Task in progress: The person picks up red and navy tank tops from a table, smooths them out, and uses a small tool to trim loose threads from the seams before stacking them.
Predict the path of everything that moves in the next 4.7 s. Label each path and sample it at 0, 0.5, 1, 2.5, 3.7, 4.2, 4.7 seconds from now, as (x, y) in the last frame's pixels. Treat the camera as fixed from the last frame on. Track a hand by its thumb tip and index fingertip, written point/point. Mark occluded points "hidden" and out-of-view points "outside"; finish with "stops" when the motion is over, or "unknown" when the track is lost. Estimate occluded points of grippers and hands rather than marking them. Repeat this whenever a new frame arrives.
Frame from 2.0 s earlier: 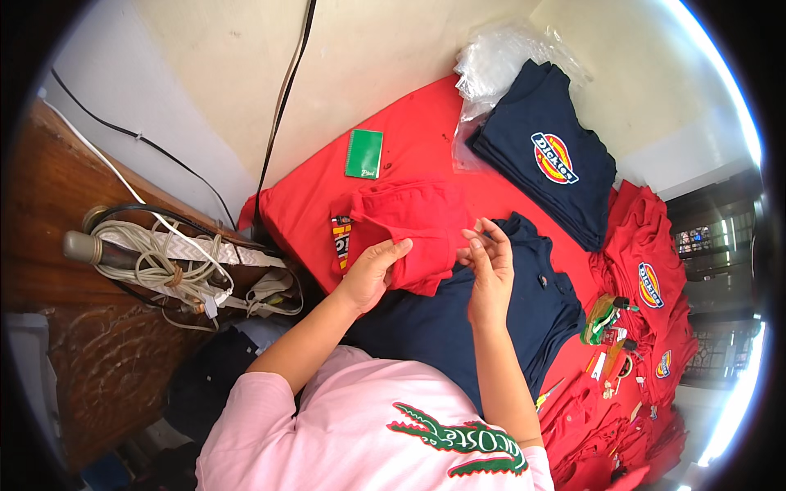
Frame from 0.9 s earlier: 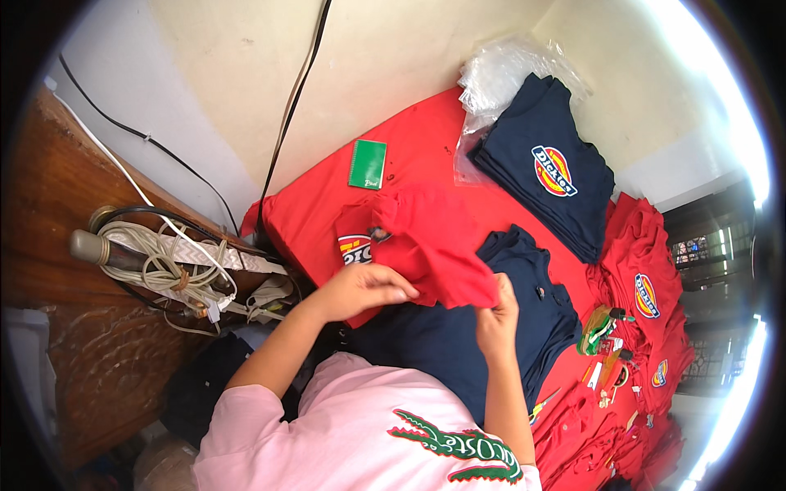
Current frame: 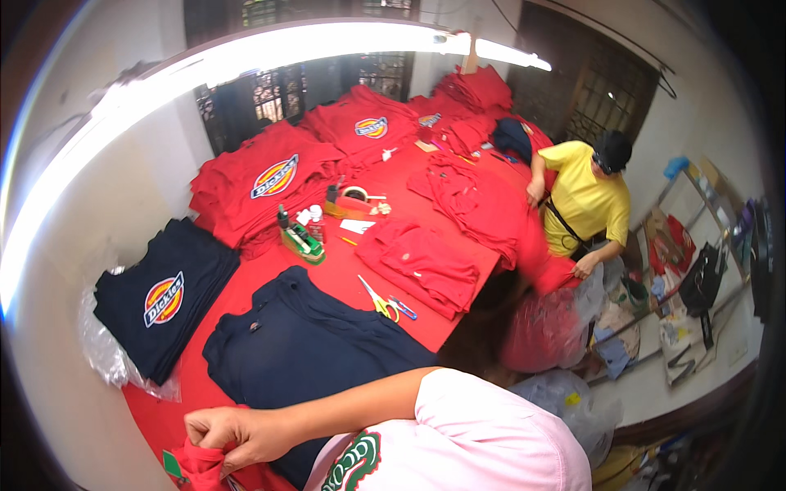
red Dickies tank top: (211, 471) (312, 428) (323, 433) (305, 362) (333, 386) stops
bundle of folded red tops: (189, 452) (206, 452) (110, 404) (152, 431) stops
left hand: (241, 477)/(237, 472) (220, 477)/(224, 466) (118, 445)/(112, 431) (209, 413)/(178, 403) (342, 404)/(326, 394) (419, 415)/(413, 411) (370, 426)/(361, 424)
right hand: (223, 483)/(219, 472) (328, 438)/(321, 431) (321, 450)/(312, 436) (454, 183)/(443, 169) (368, 345)/(354, 336) (424, 424)/(410, 416) (411, 362)/(411, 353)

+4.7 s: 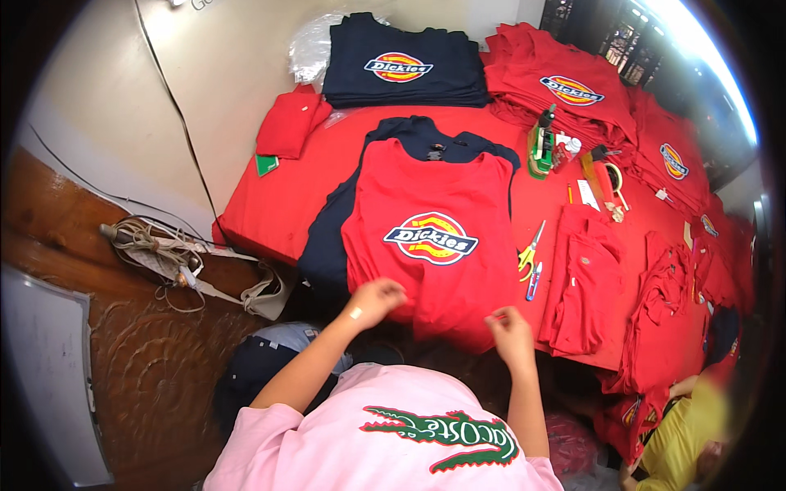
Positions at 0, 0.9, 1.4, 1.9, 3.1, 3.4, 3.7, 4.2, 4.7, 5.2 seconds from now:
red Dickies tank top: (430, 245) (408, 258) (411, 252) (413, 243) (416, 256) (418, 257) (416, 261) (407, 246) (402, 244) (402, 252)
blue thread snips: (533, 282) (533, 282) hidden hidden (554, 277) (483, 215) (450, 227) (451, 214) (425, 198) (472, 240)
left hand: (403, 301)/(402, 292) (294, 289)/(293, 295) (353, 184)/(360, 193) (348, 160)/(363, 168) (402, 240)/(418, 229) (403, 241)/(419, 229) (421, 230)/(426, 230) (402, 178)/(405, 179) (403, 187)/(410, 182) (333, 137)/(339, 139)
right hand: (486, 319)/(496, 316) (497, 339)/(503, 347) (497, 215)/(496, 221) (514, 200)/(508, 203) (560, 274)/(562, 270) (490, 217)/(489, 209) (456, 234)/(461, 226) (444, 221)/(454, 214) (417, 204)/(429, 205) (480, 211)/(488, 214)

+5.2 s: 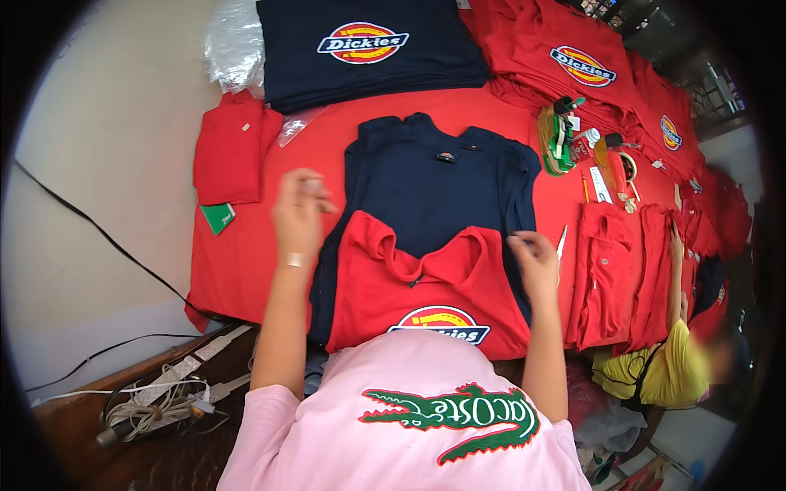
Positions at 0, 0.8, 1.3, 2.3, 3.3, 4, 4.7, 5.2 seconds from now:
red Dickies tank top: (430, 298) (429, 301) (422, 319) (492, 451) (482, 451) (503, 415) (468, 307) (522, 335)
blue thread snips: (512, 281) (558, 309) stops
left hand: (311, 178)/(319, 177) (354, 238)/(351, 237) (370, 230)/(353, 216) (332, 444)/(390, 437) (337, 450)/(417, 451) (179, 292)/(344, 275) (264, 181)/(390, 153) (531, 349)/(533, 325)
right hand: (513, 240)/(518, 238) (483, 250)/(485, 250) (485, 313)/(460, 307) (603, 400)/(571, 407) (579, 427)/(550, 431) (667, 293)/(598, 284) (641, 219)/(561, 184) (608, 354)/(549, 263)

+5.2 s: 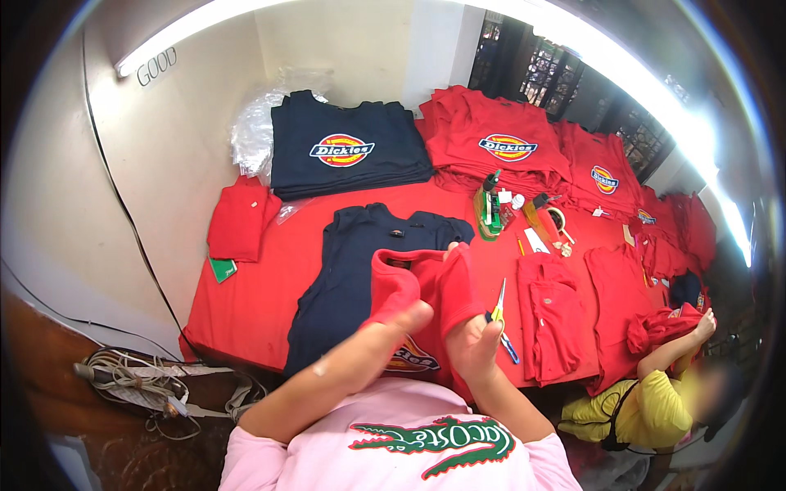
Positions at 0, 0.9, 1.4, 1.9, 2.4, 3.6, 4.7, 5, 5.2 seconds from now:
red Dickies tank top: (420, 301) (421, 311) (420, 315) (419, 317) (414, 302) (390, 319) (382, 324) (368, 268) (376, 275)
left hand: (413, 289)/(438, 306) (458, 353)/(456, 356) (445, 362)/(461, 341) (438, 371)/(452, 346) (424, 326)/(434, 326) (302, 353)/(301, 344) (265, 275)/(250, 274) (271, 182)/(263, 181) (280, 190)/(270, 175)
right hand: (507, 315)/(452, 273) (493, 359)/(443, 264) (481, 377)/(451, 258) (446, 404)/(432, 298) (471, 342)/(440, 250) (472, 356)/(479, 347) (527, 277)/(535, 280) (518, 196)/(523, 200) (506, 209)/(518, 194)

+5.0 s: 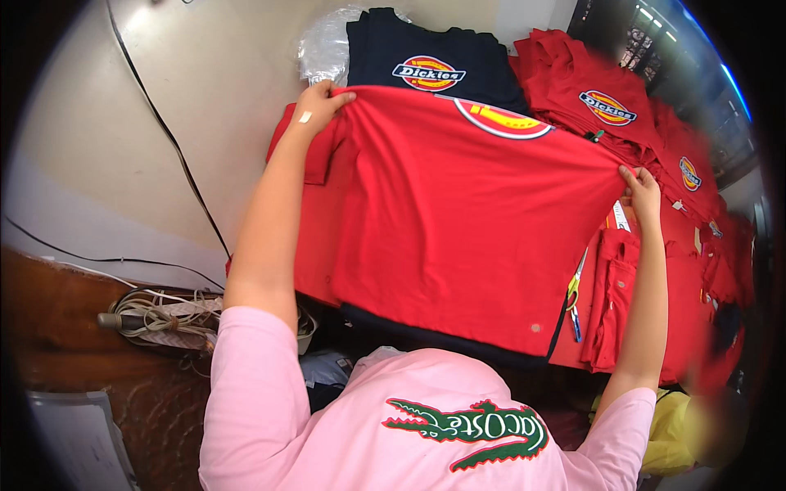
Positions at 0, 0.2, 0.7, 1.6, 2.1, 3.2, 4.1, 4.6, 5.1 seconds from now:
red Dickies tank top: (461, 209) (469, 219) (469, 219) (444, 234) (450, 219) (433, 230) (457, 231) stops
left hand: (353, 98)/(343, 96) (363, 108)/(351, 91) (368, 265)/(357, 239) (339, 265)/(343, 266) (364, 196)/(361, 203) (344, 277)/(344, 285) (418, 209)/(401, 183) (345, 213)/(326, 195) (362, 211)/(354, 206)
right hand: (622, 169)/(625, 174) (607, 177)/(620, 165) (547, 329)/(548, 306) (568, 307)/(565, 310) (530, 214)/(536, 205) (374, 142)/(388, 142) (603, 200)/(663, 98) unknown

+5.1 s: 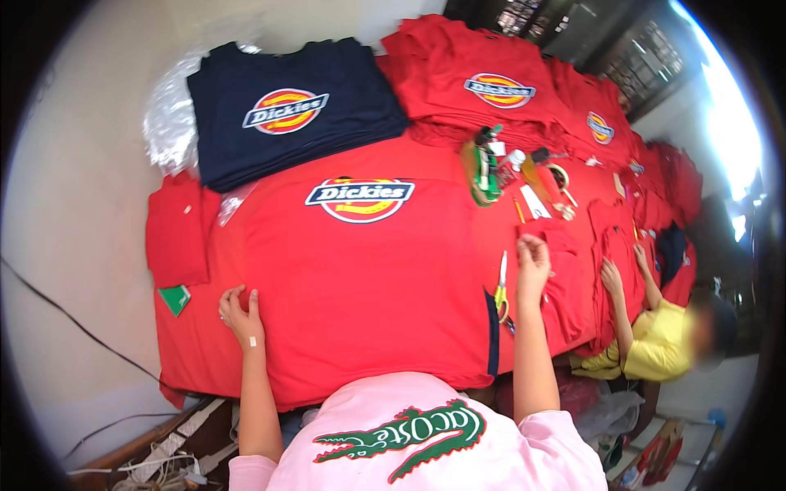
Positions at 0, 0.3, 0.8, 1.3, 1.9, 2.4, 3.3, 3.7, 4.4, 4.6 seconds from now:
red Dickies tank top: (368, 282) (356, 284) (371, 309) (365, 337) (455, 441) (488, 35) (481, 77) stops
left hand: (254, 293)/(245, 290) (244, 268)/(238, 273) (209, 345)/(205, 320) (262, 394)/(266, 393) (91, 402)/(100, 387) outside (364, 260)/(361, 239) (366, 263)/(358, 244) (381, 252)/(374, 234) (372, 262)/(360, 240)
right hand: (528, 239)/(531, 232) (455, 253)/(459, 251) (533, 304)/(537, 303) (472, 362)/(466, 360) (681, 328)/(672, 322) (656, 75)/(641, 60) (486, 142)/(483, 124) (496, 143)/(493, 124) (670, 462)/outside (670, 425)/outside

